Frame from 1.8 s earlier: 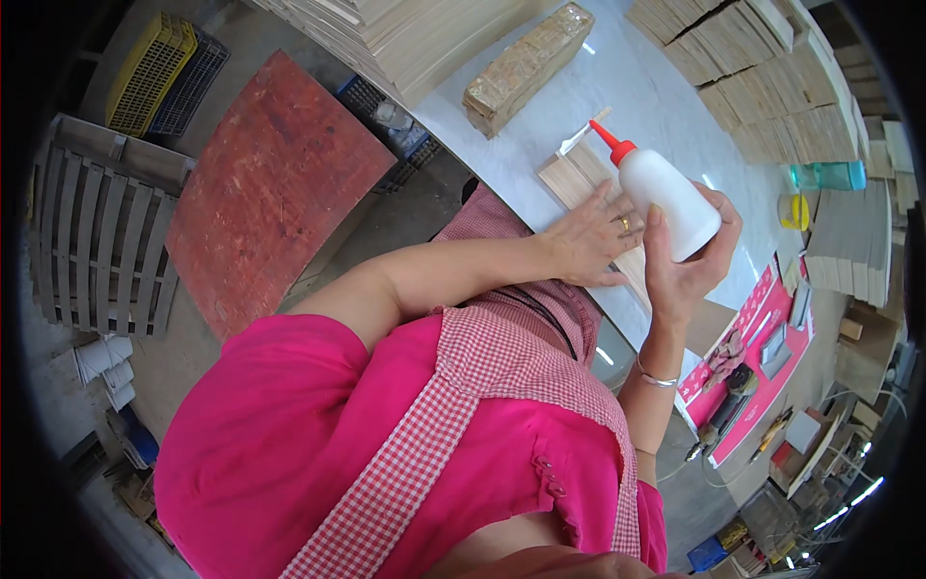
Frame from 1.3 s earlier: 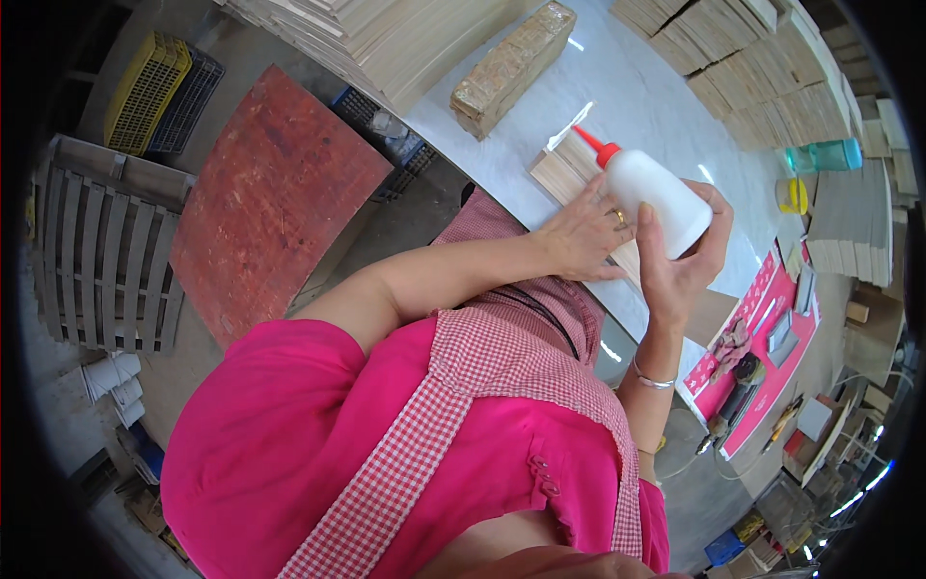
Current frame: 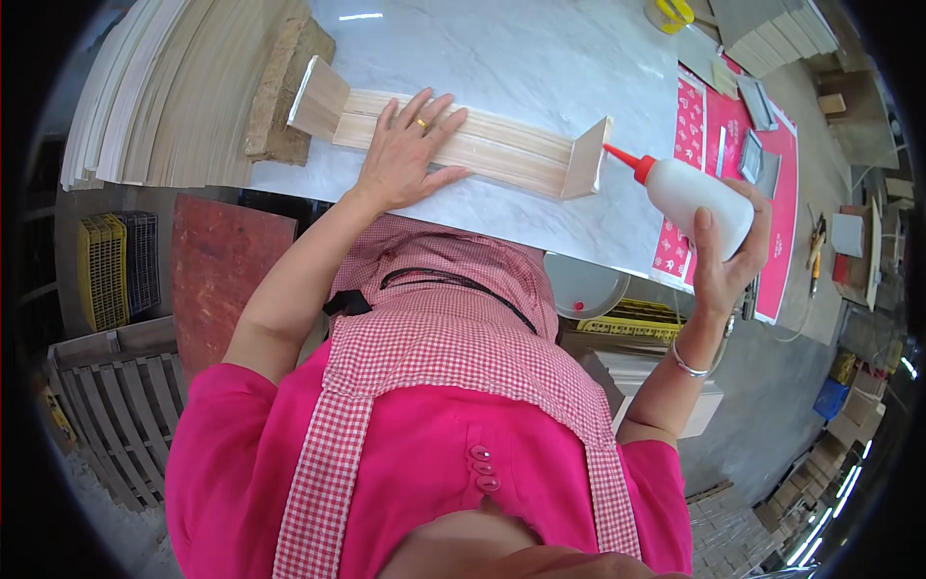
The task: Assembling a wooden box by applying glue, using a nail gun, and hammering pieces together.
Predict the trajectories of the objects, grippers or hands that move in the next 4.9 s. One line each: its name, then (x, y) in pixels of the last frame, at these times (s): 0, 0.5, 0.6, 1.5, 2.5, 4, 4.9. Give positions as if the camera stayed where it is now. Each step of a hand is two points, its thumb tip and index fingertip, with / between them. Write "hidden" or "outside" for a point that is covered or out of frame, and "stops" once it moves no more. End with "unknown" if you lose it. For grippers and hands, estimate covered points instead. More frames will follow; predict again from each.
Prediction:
white glue bottle with red nozzle: (694, 203) (707, 202) (717, 185) hidden (707, 115) stops
long pale wooden plank: hidden hidden hidden hidden hidden (177, 47) outside
left hand: (463, 168)/(462, 112) (460, 173)/(458, 114) (459, 174)/(457, 115) (509, 178)/(501, 120) (512, 177)/(505, 121) (452, 167)/(446, 101) (113, 45)/(116, 42)
right hand: (698, 206)/(731, 185) (712, 200)/(736, 186) (724, 192)/(744, 190) (315, 28)/(343, 41) (381, 71)/(381, 39) (701, 193)/(705, 183) (727, 176)/(731, 177)

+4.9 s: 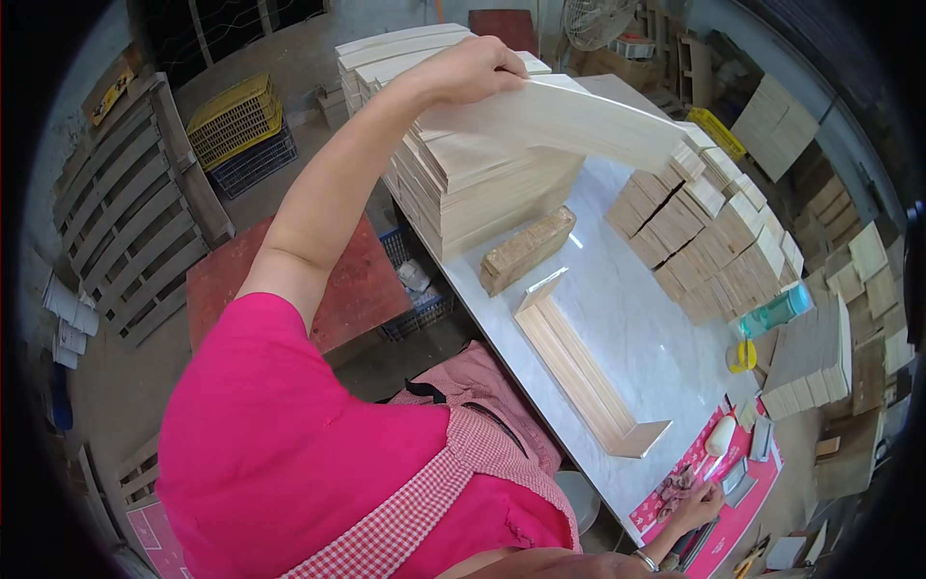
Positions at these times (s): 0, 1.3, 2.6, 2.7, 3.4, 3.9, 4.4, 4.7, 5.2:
long pale wooden plank: (557, 120) (638, 300) (571, 327) (572, 332) (585, 332) (585, 334) stops
left hand: (522, 91)/(514, 85) (694, 435)/(752, 389) (618, 424)/(666, 391) (613, 425)/(663, 391) (608, 424)/(657, 391) stops
right hand: (710, 480)/(712, 483) (727, 416)/(724, 400) (596, 429)/(641, 397) (595, 429)/(639, 399) (593, 429)/(640, 398) (607, 434)/(634, 399) (621, 428)/(650, 402) (604, 443)/(635, 422) (602, 430)/(625, 430)

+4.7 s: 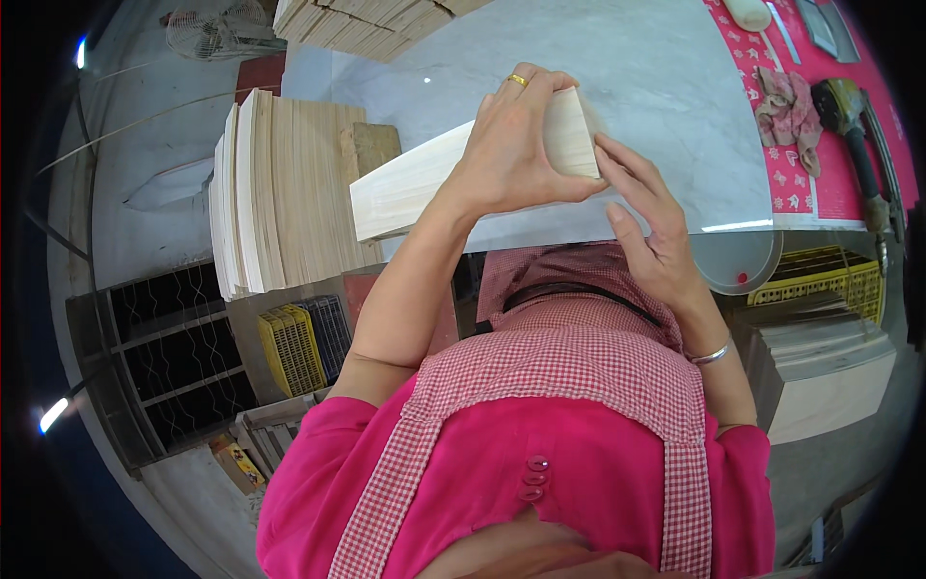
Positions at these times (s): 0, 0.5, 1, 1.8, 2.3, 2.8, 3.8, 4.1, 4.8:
long pale wooden plank: (451, 166) (449, 166) (447, 165) (450, 164) (455, 159) (470, 157) (480, 140) (478, 144) (483, 148)
pneumatic nail gun: (854, 138) (854, 138) (854, 138) (854, 138) (854, 138) (851, 127) (735, 98) (716, 101) (656, 27)
left hand: (590, 181)/(569, 86) (589, 183)/(567, 86) (586, 179)/(569, 88) (586, 180)/(568, 89) (592, 175)/(573, 83) (613, 170)/(583, 78) (626, 160)/(589, 92) (626, 161)/(589, 95) (629, 167)/(577, 96)
right hand: (609, 209)/(599, 151) (604, 190)/(607, 170) (600, 193)/(607, 154) (588, 233)/(614, 151) (589, 242)/(625, 161) (846, 156)/(864, 124) (778, 157)/(757, 99) (755, 161)/(735, 101) (699, 83)/(671, 21)

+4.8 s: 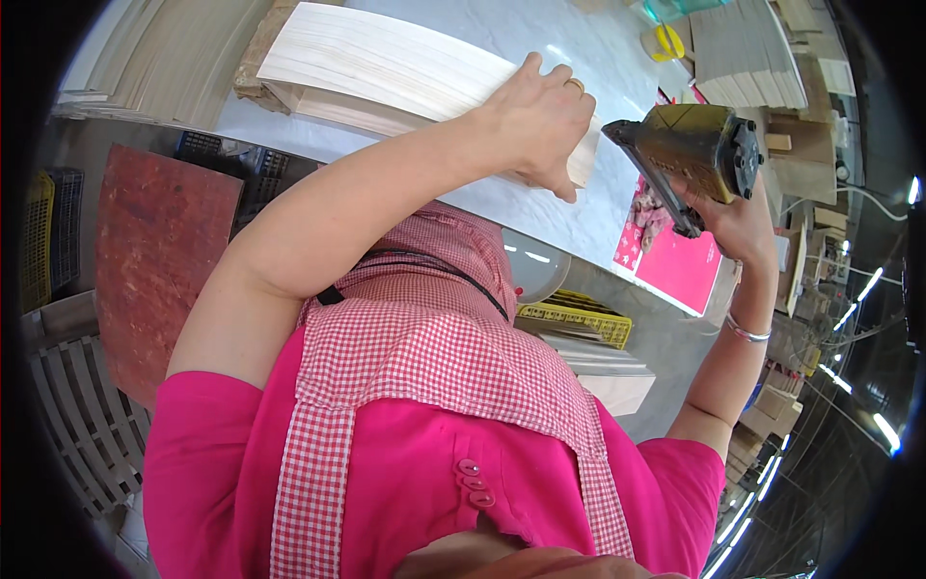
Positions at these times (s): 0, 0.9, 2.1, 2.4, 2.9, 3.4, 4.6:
wooden box frame with two end pieces: (398, 123) (398, 123) (479, 194) (472, 180) (456, 166) (456, 170) (461, 177)
long pale wooden plank: (434, 75) (443, 82) (559, 157) (558, 149) (551, 140) (553, 143) (558, 149)
pneumatic nail gun: (692, 152) (712, 179) (686, 127) (663, 100) (611, 64) (612, 59) (609, 68)
left hand: (564, 182)/(567, 111) (484, 226)/(504, 184) (486, 97)/(493, 112) (490, 84)/(475, 99) (468, 84)/(478, 81) (466, 152)/(477, 59) (466, 148)/(476, 56)
right hand: (678, 186)/(690, 150) (693, 209)/(709, 179) (694, 185)/(697, 139) (683, 175)/(677, 118) (645, 133)/(630, 84) (642, 129)/(631, 82) (638, 141)/(625, 89)

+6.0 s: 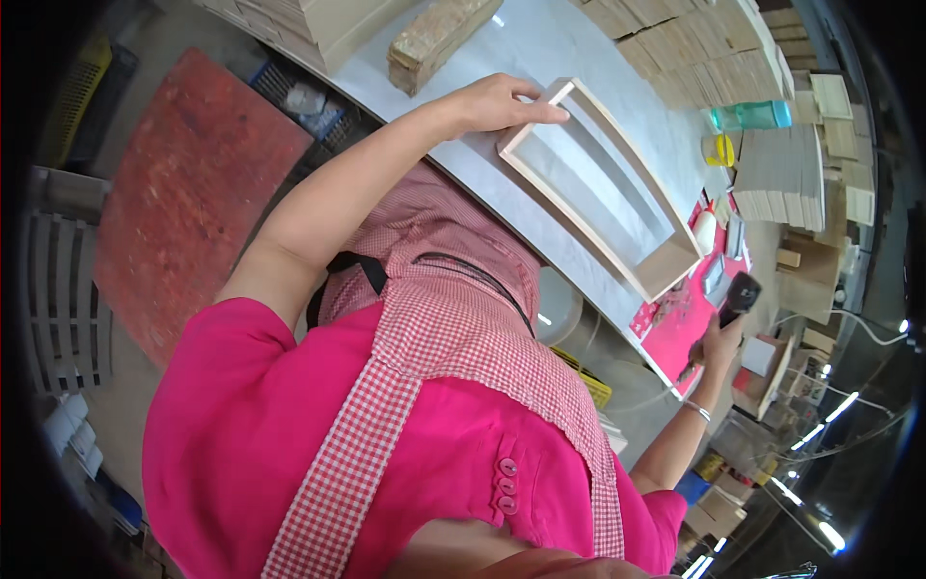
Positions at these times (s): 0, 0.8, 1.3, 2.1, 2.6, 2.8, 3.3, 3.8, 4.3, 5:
wooden box frame with two end pieces: (574, 217) (577, 198) (575, 216) (556, 212) (557, 211) (562, 207) (560, 209) (555, 210) (557, 206) (584, 167)
long pale wooden plank: (629, 159) (620, 151) (627, 161) (604, 156) (605, 152) (604, 149) (604, 151) (603, 152) (605, 152) (625, 114)
pneumatic nail gun: (732, 297) (685, 324) stops
left hand: (566, 124)/(541, 111) (492, 79)/(494, 95) (535, 44)/(534, 61) (523, 72)/(517, 76) (532, 70)/(518, 74) (531, 70)/(519, 79) (531, 74)/(520, 85) (541, 59)/(530, 68) (540, 62)/(526, 75) (487, 74)/(500, 76)
right hand: (718, 311)/(733, 306) (667, 284)/(672, 270) (703, 258)/(674, 237) (673, 222)/(655, 226) (675, 219)/(659, 216) (676, 218)/(659, 216) (675, 221)/(657, 220) (671, 221)/(654, 221) (674, 221)/(655, 219) (666, 256)/(654, 243)

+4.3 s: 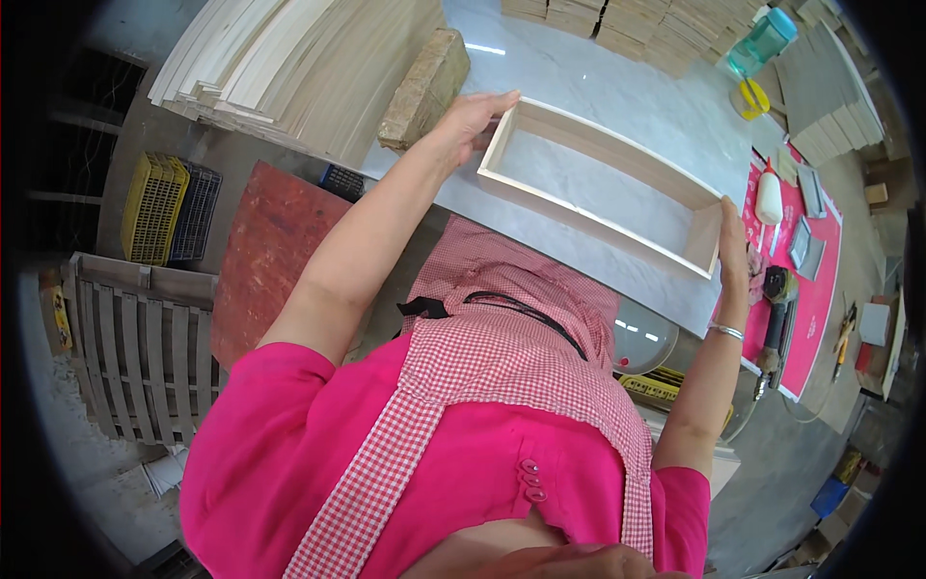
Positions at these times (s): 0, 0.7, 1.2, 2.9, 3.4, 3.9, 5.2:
wooden box frame with two end pieces: (596, 224) (601, 177) (595, 182) (588, 184) (588, 174) (599, 172) (574, 169)
long pale wooden plank: (622, 153) (617, 107) (610, 110) (618, 113) (601, 101) stops
hammer with wooden handle: hidden hidden hidden hidden hidden (874, 275) (560, 115)
left hand: (517, 96)/(516, 112) (470, 128)/(488, 124) (475, 135)/(475, 129) (549, 82)/(538, 81) (477, 168)/(476, 138) (497, 159)/(492, 134) (522, 96)/(525, 83)
right hand: (726, 198)/(713, 205) (728, 240)/(713, 230) (716, 235)/(707, 232) (840, 401)/(856, 396) (843, 318)/(855, 328) (821, 302)/(825, 290) (597, 160)/(593, 139)

